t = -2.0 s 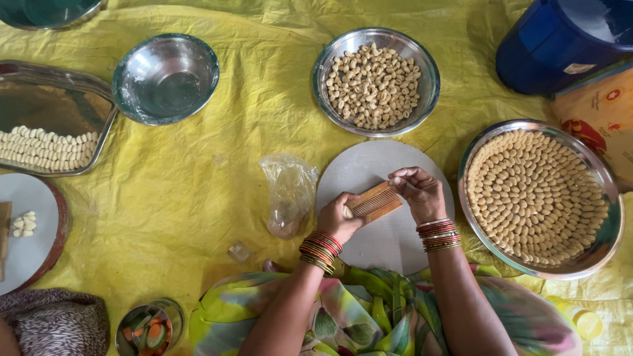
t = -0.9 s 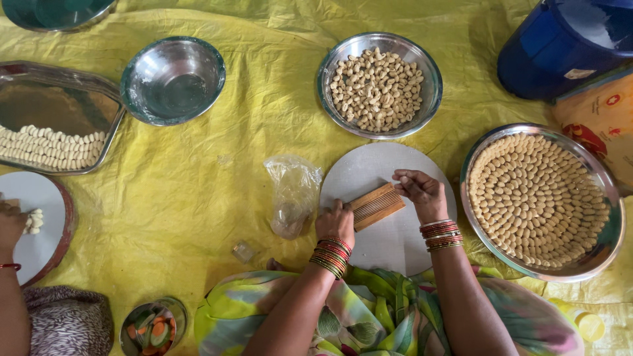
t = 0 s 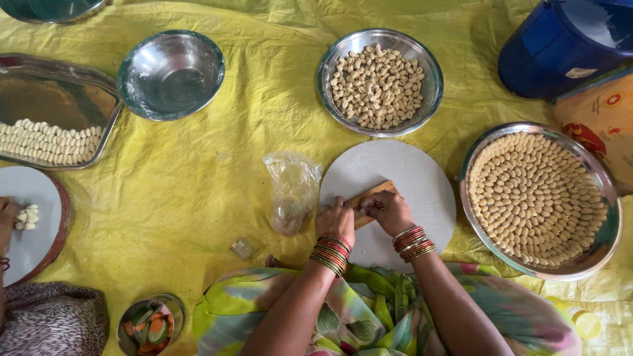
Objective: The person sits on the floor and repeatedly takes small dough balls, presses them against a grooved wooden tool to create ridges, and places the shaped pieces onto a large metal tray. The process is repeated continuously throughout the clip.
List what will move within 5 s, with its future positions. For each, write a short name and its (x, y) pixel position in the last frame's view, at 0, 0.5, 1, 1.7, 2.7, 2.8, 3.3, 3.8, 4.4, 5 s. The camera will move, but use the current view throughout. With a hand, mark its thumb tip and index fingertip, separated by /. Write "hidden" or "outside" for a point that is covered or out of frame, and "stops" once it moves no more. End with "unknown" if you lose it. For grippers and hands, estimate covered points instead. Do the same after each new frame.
small dough piece: (362, 211) (370, 208) (377, 203) (387, 198) (410, 171) hidden hidden hidden hidden hidden
small dough piece: hidden hidden hidden hidden hidden hidden hidden hidden (382, 191) (405, 177)
left hand: (345, 224)/(344, 213) (344, 221)/(345, 213) (345, 221)/(343, 212) (344, 223)/(343, 211) (346, 222)/(343, 213) (345, 220)/(343, 212) (357, 187)/(361, 198) (366, 196)/(372, 209) (368, 203)/(368, 207) (346, 196)/(350, 208)
right hand: (365, 211)/(366, 204) (371, 208)/(373, 202) (377, 203)/(382, 197) (392, 199)/(398, 195) (415, 173)/(413, 161) (425, 168)/(427, 150) (362, 216)/(356, 195) (371, 207)/(366, 199) (388, 191)/(382, 182) (409, 174)/(409, 175)

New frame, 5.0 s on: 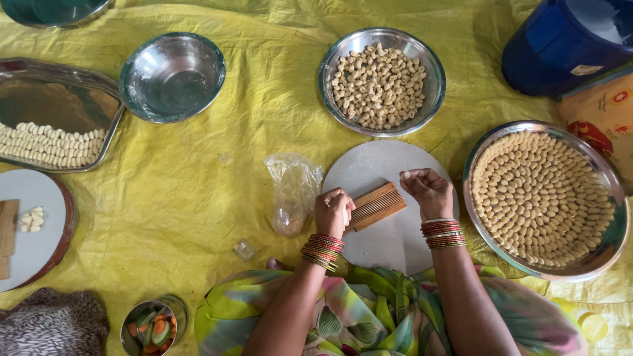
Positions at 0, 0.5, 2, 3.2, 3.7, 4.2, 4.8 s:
small dough piece: (405, 176) (409, 181) (380, 189) (366, 209) (372, 206) (378, 201) (386, 199)
left hand: (345, 196)/(350, 208) (371, 205)/(357, 218) (344, 224)/(344, 212) stops
right hand: (410, 174)/(409, 174) (415, 171)/(406, 176) (379, 192)/(377, 197) (366, 211)/(369, 205) (372, 206)/(376, 199) (380, 201)/(383, 196) (391, 197)/(394, 194)

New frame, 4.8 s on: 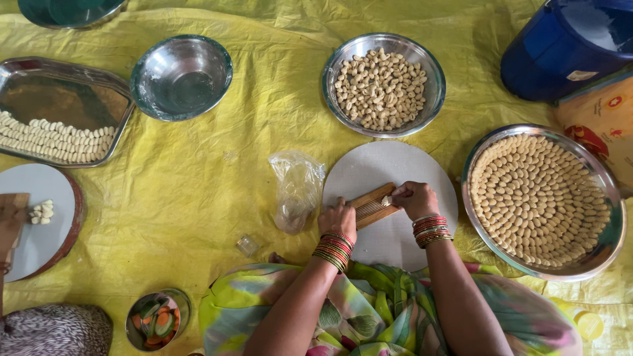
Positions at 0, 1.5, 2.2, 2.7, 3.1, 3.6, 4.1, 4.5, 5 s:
left hand: (346, 226)/(346, 216) (346, 223)/(347, 218) (353, 221)/(345, 213) (349, 181)/(360, 204) (365, 189)/(375, 184) (373, 194)/(370, 179) (357, 188)/(359, 203) (369, 205)/(355, 188) (343, 222)/(345, 205)
right hand: (392, 199)/(395, 197) (392, 201)/(397, 195) (394, 183)/(390, 167) (360, 215)/(355, 194) (372, 205)/(367, 195) (384, 197)/(375, 191) (408, 186)/(405, 180) (412, 180)/(408, 177) (400, 187)/(397, 186)

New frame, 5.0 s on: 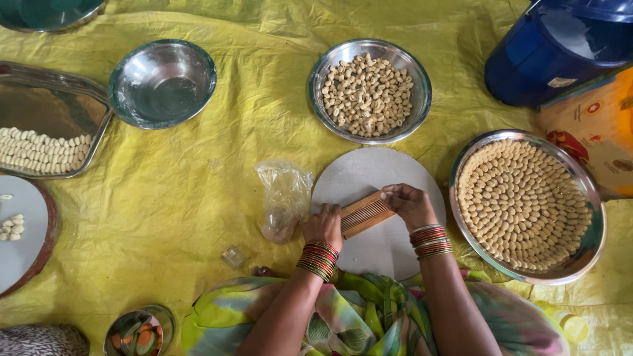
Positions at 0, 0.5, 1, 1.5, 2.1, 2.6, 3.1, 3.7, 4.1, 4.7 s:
grooved wooden board: (365, 214) (361, 218) (361, 218) (361, 218) (361, 218) (361, 218) (361, 218) (364, 221) (367, 222) (368, 227)
small dough piece: (387, 195) (369, 201) (355, 204) (359, 205) (379, 194) (381, 191) (375, 192) (378, 195) (379, 200) (375, 202)
left hand: (332, 230)/(334, 211) (343, 206)/(345, 208) (353, 201)/(351, 213) (350, 204)/(349, 210) (336, 207)/(344, 208) (338, 198)/(337, 218) (347, 195)/(342, 201) (344, 230)/(340, 218) (341, 229)/(341, 223) (343, 226)/(344, 226)
right hand: (389, 193)/(386, 191) (372, 200)/(367, 197) (360, 208)/(355, 197) (363, 209)/(360, 200) (381, 194)/(377, 188) (381, 191)/(378, 189) (377, 193)/(373, 199) (378, 198)/(374, 198) (366, 217)/(374, 200) (372, 203)/(374, 194)

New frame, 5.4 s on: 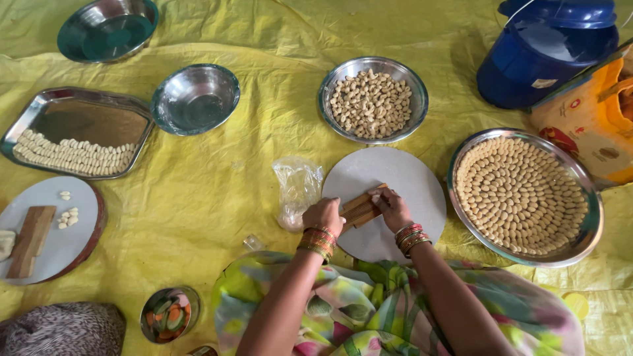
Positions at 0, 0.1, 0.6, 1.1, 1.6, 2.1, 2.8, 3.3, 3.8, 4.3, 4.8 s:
small dough piece: (377, 197) (373, 197) (372, 196) (366, 203) (350, 211) (356, 208) (367, 203) (379, 196) (380, 206) hidden hidden
left hand: (342, 221)/(336, 207) (342, 222)/(335, 205) (331, 223)/(330, 212) (330, 223)/(332, 215) (332, 225)/(332, 222) (332, 223)/(332, 222) (334, 226)/(333, 224) (333, 225)/(333, 222) (332, 219)/(334, 217) (358, 205)/(349, 203) (350, 188)/(359, 190)
right hand: (375, 199)/(371, 194) (373, 198)/(370, 194) (371, 195)/(370, 194) (367, 203)/(364, 199) (350, 211)/(352, 205) (354, 210)/(359, 204) (369, 203)/(372, 199) (382, 196)/(379, 194) (388, 206)/(381, 204) (403, 136)/(400, 129) (354, 222)/(349, 199)

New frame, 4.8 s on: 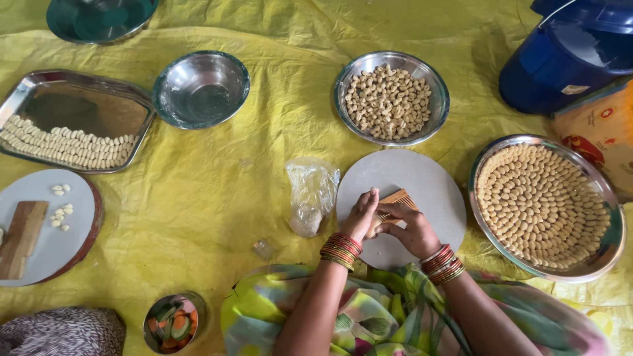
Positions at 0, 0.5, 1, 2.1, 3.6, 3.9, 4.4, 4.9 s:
large dough lump: (373, 225) (372, 232) (372, 228) (360, 223) hidden hidden hidden hidden
small dough piece: hidden hidden hidden (394, 211) (401, 201) (398, 203) (397, 207) (380, 216)
left hand: (372, 191)/(378, 191) (382, 206)/(391, 214) (383, 210)/(391, 209) (364, 187)/(362, 217) (351, 228)/(353, 219) (352, 228)/(353, 216) (353, 226)/(355, 218) (356, 228)/(355, 223)
right hand: (379, 230)/(374, 204) (386, 221)/(382, 215) (394, 214)/(385, 206) (396, 210)/(394, 205) (403, 199)/(399, 200) (402, 199)/(398, 199) (395, 208)/(396, 202) (380, 215)/(382, 211)

